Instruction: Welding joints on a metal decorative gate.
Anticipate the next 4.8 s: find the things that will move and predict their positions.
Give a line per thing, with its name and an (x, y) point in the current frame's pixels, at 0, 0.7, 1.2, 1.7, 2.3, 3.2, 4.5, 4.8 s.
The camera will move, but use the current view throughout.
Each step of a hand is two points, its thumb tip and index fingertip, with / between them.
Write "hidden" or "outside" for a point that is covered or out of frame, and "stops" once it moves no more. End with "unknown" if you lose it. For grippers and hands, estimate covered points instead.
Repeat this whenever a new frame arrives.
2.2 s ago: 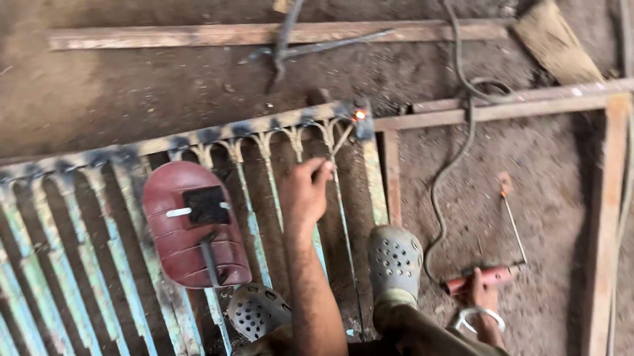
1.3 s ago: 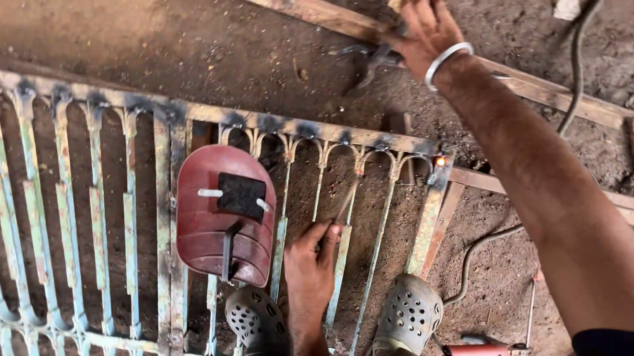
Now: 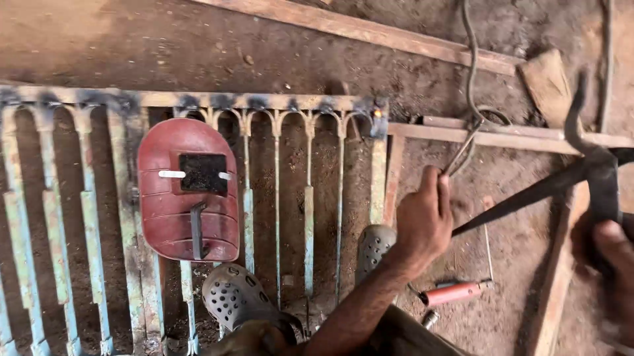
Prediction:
long metal tongs: (589, 168) (521, 208) (414, 188) (405, 176) (409, 179) (388, 168) (401, 170) (397, 173)
thin metal filler rod: (462, 151) (452, 224) (365, 161) (367, 160) (368, 154) (364, 165) (368, 156) (366, 157)
left hand: (445, 178)/(447, 181) (433, 213)/(438, 208) (351, 175)/(351, 179) (354, 175)/(351, 175) (355, 172)/(354, 174) (354, 174)/(353, 177) (360, 175)/(359, 178) (359, 174)/(356, 175)
right hand: (602, 233)/(581, 240) (481, 221)/(472, 217) (421, 216)/(423, 217) (415, 200)/(418, 200) (413, 196)/(418, 196) (407, 193)/(411, 185) (416, 190)/(421, 187) (414, 191)/(417, 189)

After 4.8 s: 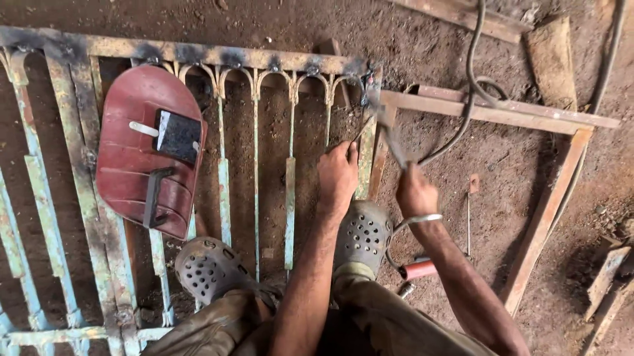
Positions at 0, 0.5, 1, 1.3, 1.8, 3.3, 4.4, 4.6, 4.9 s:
long metal tongs: (395, 148) (412, 145) (390, 140) (392, 142) (407, 152) (414, 142) (393, 136) (385, 140) (388, 138)
thin metal filler rod: (365, 129) (365, 122) (362, 126) (363, 122) (366, 114) (365, 117) (365, 123) stops
left hand: (356, 146)/(351, 146) (354, 141)/(351, 139) (351, 138)/(350, 136) (353, 138)/(349, 132) (348, 141)/(347, 127) (353, 137)/(348, 130) stops

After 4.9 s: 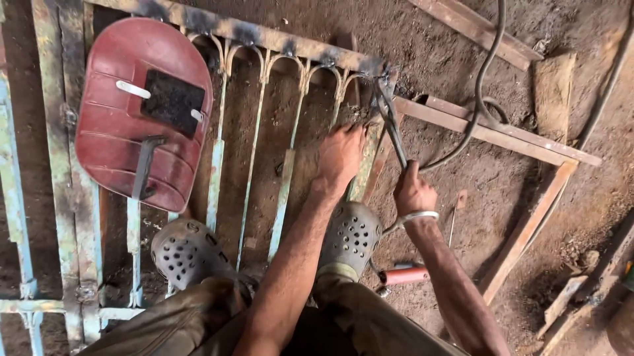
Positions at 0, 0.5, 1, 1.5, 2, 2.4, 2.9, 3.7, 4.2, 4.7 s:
long metal tongs: (394, 136) (404, 150) (413, 143) (397, 136) (396, 137) (403, 136) (397, 137) (404, 143) (399, 133) (390, 132)
left hand: (360, 134)/(359, 126) (361, 135)/(358, 123) (355, 135)/(356, 120) (360, 135)/(357, 123) (356, 138)/(357, 118) (357, 141)/(353, 123) (356, 146)/(352, 124) (359, 144)/(356, 127) stops

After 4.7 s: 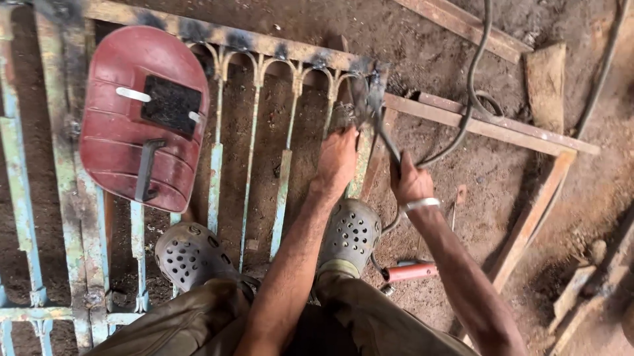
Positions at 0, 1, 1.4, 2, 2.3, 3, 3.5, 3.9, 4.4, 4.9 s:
red electrode holder: (414, 271) (414, 271) (414, 271) (414, 271) (414, 271) (426, 271) (502, 266) (519, 256) (469, 178) (432, 166)
long metal tongs: (382, 132) (402, 142) (407, 156) (386, 152) (410, 174) (402, 181) stops
thin metal filler rod: (365, 119) (364, 115) (363, 121) (367, 110) (378, 116) (372, 91) (391, 77) (395, 84) (386, 76) (385, 78)
left hand: (352, 142)/(351, 125) (351, 133)/(347, 130) (346, 128)/(349, 136) (343, 124)/(349, 133) (358, 127)/(360, 137) (367, 114)/(370, 122) (384, 99)/(375, 104) (397, 102)/(393, 111) (379, 92)/(371, 94) (377, 94)/(372, 100)
right hand: (395, 160)/(399, 165) (408, 172)/(411, 174) (416, 179)/(421, 181) (405, 178)/(408, 180) (402, 199)/(403, 203) (413, 259)/(411, 262) (472, 259)/(476, 260) (495, 248)/(517, 243) (443, 187)/(460, 178) (413, 175)/(425, 167)

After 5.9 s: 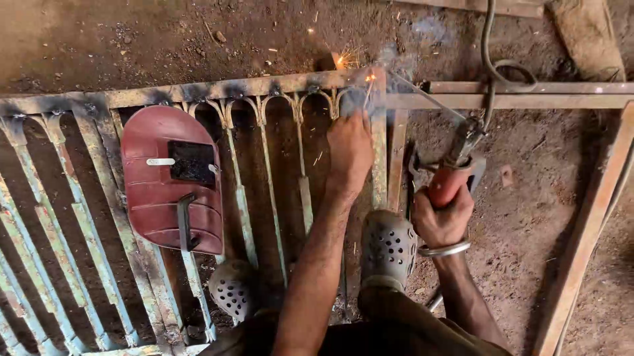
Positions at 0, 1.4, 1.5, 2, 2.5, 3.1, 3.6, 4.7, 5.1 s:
red electrode holder: (452, 176) (433, 175) (433, 175) (445, 180) (432, 175) (433, 172) (450, 180) (426, 171) (427, 169)
thin metal filler rod: (368, 95) (362, 119) (363, 117) (364, 105) (368, 104) (372, 112) (369, 104) stops
left hand: (361, 122)/(358, 123) (363, 126)/(362, 131) (364, 123)/(363, 131) (363, 123)/(361, 136) (373, 127)/(367, 134) (371, 138)/(369, 136) (374, 124)/(370, 131) (367, 128)/(363, 132) (368, 128)/(365, 133)
right hand: (422, 191)/(434, 179) (413, 190)/(426, 179) (411, 190)/(425, 179) (420, 191)/(432, 184) (412, 189)/(424, 175) (413, 188)/(424, 174) (424, 190)/(436, 181) (408, 187)/(420, 170) (408, 186)/(421, 169)

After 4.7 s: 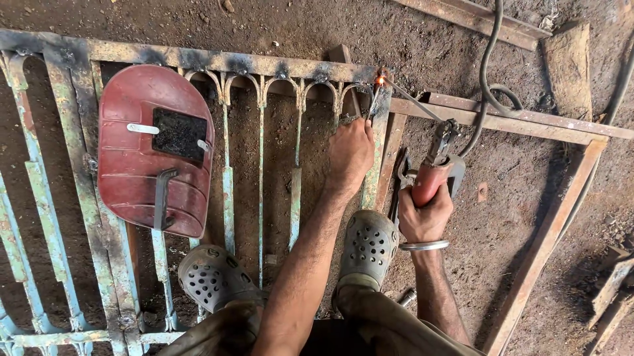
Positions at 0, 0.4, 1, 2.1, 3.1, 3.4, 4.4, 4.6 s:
red electrode holder: (431, 175) (431, 174) (449, 175) (448, 182) (435, 177) (439, 178) (459, 184) (454, 182)
thin metal filler rod: (374, 101) (375, 101) (376, 102) (374, 103) (376, 104) (373, 106) (354, 102) (351, 101)
left hand: (371, 124)/(365, 128) (372, 125)/(366, 129) (373, 125)/(368, 128) (370, 125)/(367, 128) (371, 128)/(371, 134) (362, 134)/(363, 123) (374, 92)/(367, 89) (372, 128)/(365, 134)
right hand: (408, 189)/(422, 174) (407, 188)/(422, 173) (428, 182)/(430, 178) (419, 195)/(428, 190) (410, 193)/(423, 183) (414, 193)/(422, 190) (427, 192)/(437, 188) (423, 191)/(432, 188)

